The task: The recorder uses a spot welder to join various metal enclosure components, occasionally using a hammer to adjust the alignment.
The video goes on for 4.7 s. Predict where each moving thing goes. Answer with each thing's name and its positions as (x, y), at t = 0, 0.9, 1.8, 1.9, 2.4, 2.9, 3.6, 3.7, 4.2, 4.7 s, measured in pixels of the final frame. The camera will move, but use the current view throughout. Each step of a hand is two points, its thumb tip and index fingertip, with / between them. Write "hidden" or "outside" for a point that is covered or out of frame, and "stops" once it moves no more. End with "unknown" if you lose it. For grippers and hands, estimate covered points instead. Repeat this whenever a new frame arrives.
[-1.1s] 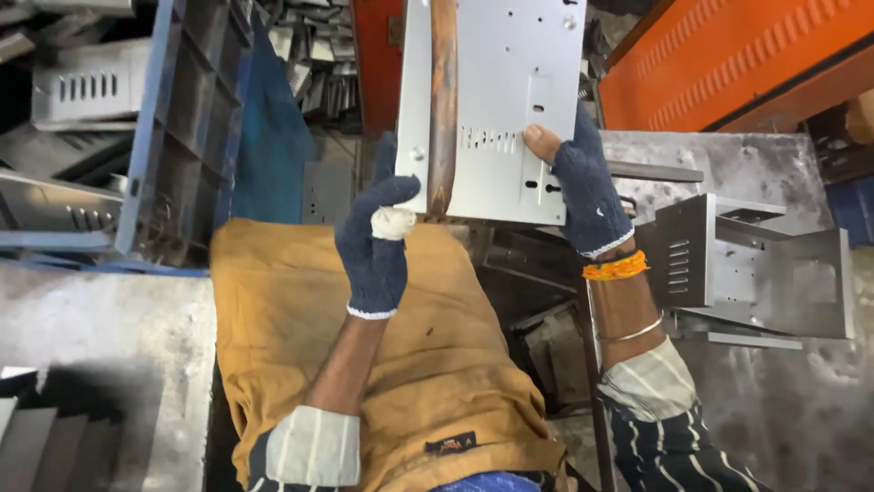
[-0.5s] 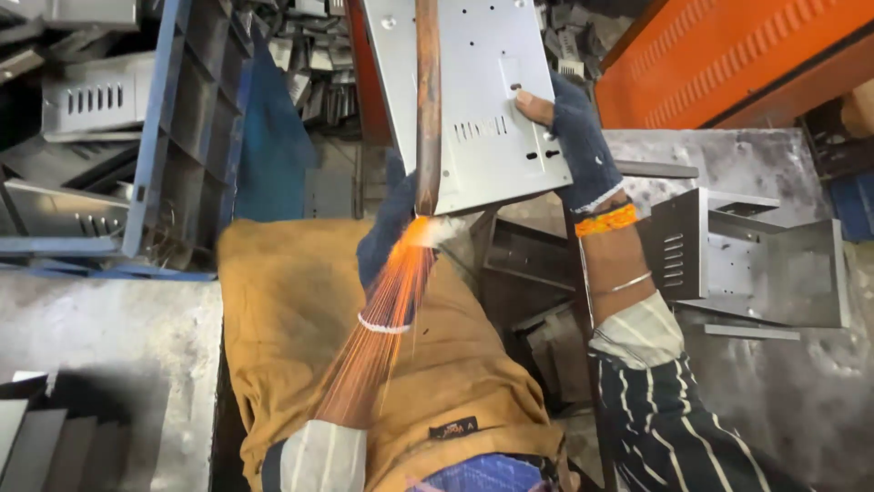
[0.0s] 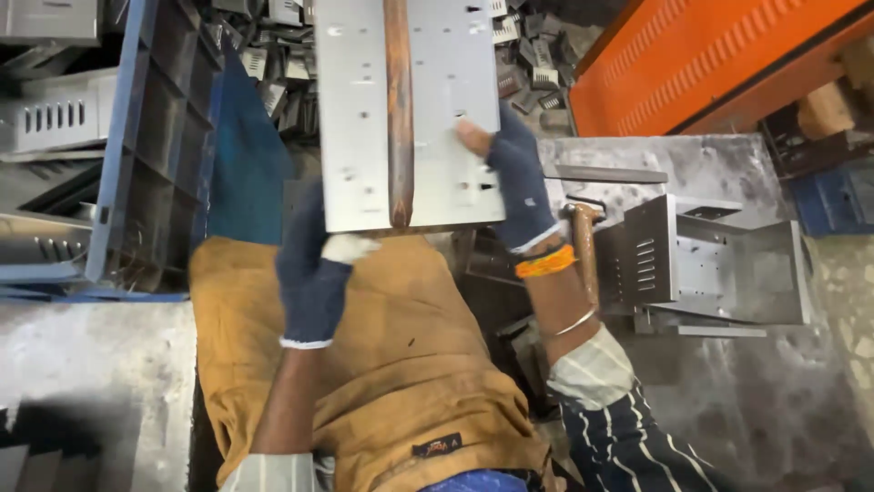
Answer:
grey sheet-metal enclosure with vent slots: (412, 116) (422, 185) (479, 150) (480, 146) (472, 148) (363, 307) (318, 240) (304, 202) (290, 156) (308, 151)
left hand: (359, 238)/(326, 186) (355, 217)/(308, 199) (391, 228)/(357, 135) (391, 225)/(364, 143) (389, 182)/(351, 130) (293, 277)/(300, 255) (373, 260)/(354, 243) (385, 218)/(355, 218) (378, 166)/(345, 171) (387, 158)/(358, 164)
right hand: (463, 127)/(452, 100) (500, 175)/(523, 139) (418, 162)/(448, 185) (420, 164)/(451, 186) (410, 160)/(434, 178) (448, 261)/(446, 279) (482, 263)/(482, 218) (442, 269)/(438, 196) (411, 221)/(429, 151) (427, 208)/(443, 148)

